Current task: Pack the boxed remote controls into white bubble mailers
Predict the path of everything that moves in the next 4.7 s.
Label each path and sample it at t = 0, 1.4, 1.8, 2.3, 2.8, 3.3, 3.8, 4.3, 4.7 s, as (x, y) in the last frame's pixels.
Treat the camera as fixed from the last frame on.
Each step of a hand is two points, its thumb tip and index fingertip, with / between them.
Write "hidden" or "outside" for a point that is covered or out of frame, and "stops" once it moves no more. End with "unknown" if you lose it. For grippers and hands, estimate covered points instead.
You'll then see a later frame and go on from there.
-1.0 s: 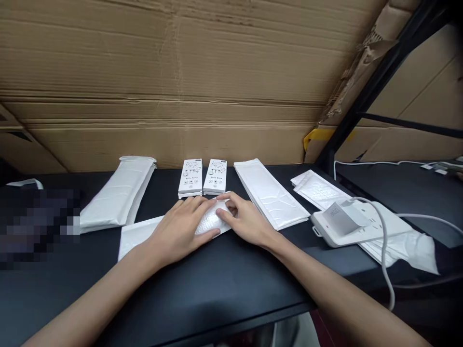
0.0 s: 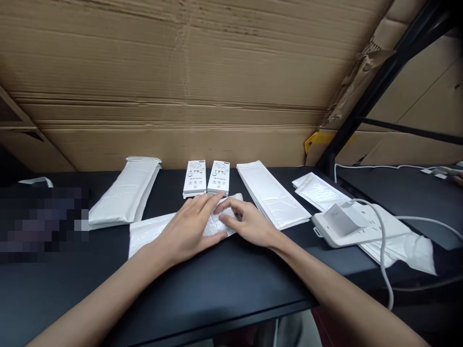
white bubble mailer: (185, 226) (120, 182) (120, 188) (115, 188) (122, 186) stops
white bubble mailer: (271, 194) (271, 194) (275, 200) (281, 198) (266, 207) (218, 242) (192, 226) stops
left hand: (223, 230)/(226, 195) (149, 164)/(121, 157) (150, 170)/(124, 165) (170, 173)/(155, 155) (213, 201)/(216, 191) (229, 231)/(233, 224) (225, 238)/(226, 219) (224, 232)/(221, 205) (224, 231)/(221, 201)
right hand: (223, 215)/(217, 214) (268, 188)/(273, 179) (254, 197)/(270, 182) (264, 189)/(274, 172) (245, 191)/(252, 176) (234, 199)/(234, 189) (231, 205)/(229, 195) stops

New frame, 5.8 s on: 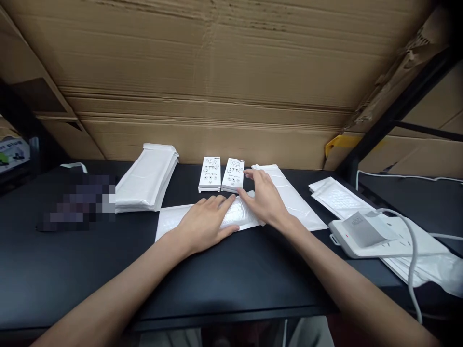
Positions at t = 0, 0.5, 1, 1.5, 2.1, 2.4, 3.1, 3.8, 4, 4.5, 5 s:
white bubble mailer: (210, 219) (209, 218) (204, 215) stops
white remote control box: (233, 173) (241, 175) (277, 194) (277, 193) (270, 188) (263, 194) (259, 195) (258, 196) (258, 195) (256, 197) (252, 200)
left hand: (236, 225)/(235, 198) (235, 224)/(234, 199) (230, 217)/(230, 190) (230, 217)/(229, 190) (230, 216)/(228, 191) (230, 215)/(227, 189) (232, 221)/(230, 193) stops
right hand: (239, 188)/(243, 171) (234, 188)/(242, 160) (272, 186)/(282, 176) (285, 187)/(293, 180) (278, 184)/(296, 171) (269, 190)/(287, 172) (268, 191)/(277, 178) (267, 193)/(274, 179) (269, 190)/(276, 179) (271, 189)/(276, 180) (268, 191)/(270, 183)

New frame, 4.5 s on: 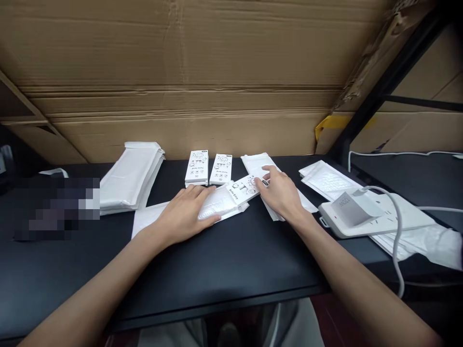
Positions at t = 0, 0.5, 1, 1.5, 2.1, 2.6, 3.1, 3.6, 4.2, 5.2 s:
white bubble mailer: (189, 210) (190, 210) (189, 210) (189, 210) (188, 211) (188, 212) (189, 212) (188, 209) (189, 213) (209, 212)
white remote control box: (245, 188) (241, 191) (239, 193) (236, 196) hidden hidden hidden hidden hidden hidden
left hand: (219, 215)/(215, 189) (219, 215)/(215, 189) (219, 215)/(216, 189) (220, 215)/(217, 189) (220, 216)/(218, 189) (222, 217)/(220, 190) (224, 217)/(223, 189) (224, 218)/(224, 191) (225, 219)/(225, 193) (222, 211)/(217, 185)
right hand: (258, 178)/(263, 169) (255, 181)/(258, 172) (248, 185)/(248, 178) (242, 190)/(240, 183) (236, 195)/(232, 186) (233, 198)/(229, 187) (229, 202)/(226, 187) (226, 204)/(221, 187) (231, 204)/(219, 184) (268, 173)/(274, 167)

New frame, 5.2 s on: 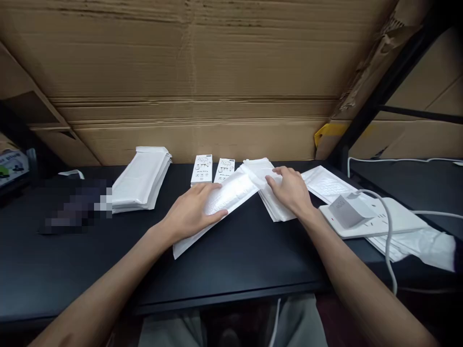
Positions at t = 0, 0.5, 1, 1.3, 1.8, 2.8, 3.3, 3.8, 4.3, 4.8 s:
white bubble mailer: (216, 209) (164, 178) (135, 175) stops
white bubble mailer: (273, 190) (277, 188) (274, 186) (262, 198) (260, 203) (214, 225) (214, 219) (229, 200) (212, 206) (205, 207)
left hand: (226, 211)/(221, 187) (184, 164)/(171, 153) (160, 167)/(143, 157) (159, 166)/(142, 156) (222, 192)/(223, 184) (242, 227)/(241, 212) (240, 224)/(237, 194) (234, 210)/(233, 185) (235, 217)/(235, 191) (228, 220)/(234, 196)
right hand: (268, 177)/(274, 171) (268, 185)/(278, 172) (266, 180)/(273, 166) (255, 188)/(258, 178) (252, 191)/(254, 192) (244, 196)/(241, 191) (246, 194)/(242, 187) (258, 182)/(255, 174) (246, 182)/(249, 170) (223, 189)/(221, 170)

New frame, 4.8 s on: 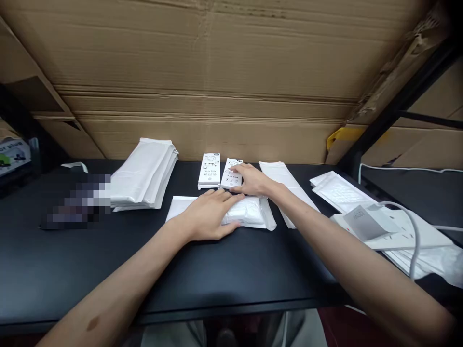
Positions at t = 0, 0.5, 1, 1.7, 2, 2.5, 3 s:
white bubble mailer: (221, 212) (220, 212) (210, 203) (210, 204) (210, 205) (209, 203) (206, 203)
white remote control box: (232, 173) (235, 172) (279, 187) (284, 184) (275, 183) stops
left hand: (240, 224)/(245, 198) (239, 222)/(244, 197) (234, 208)/(232, 185) stops
right hand: (231, 190)/(230, 170) (234, 188)/(235, 164) (273, 185)/(284, 171) (292, 180)/(311, 167) (283, 179)/(302, 165) stops

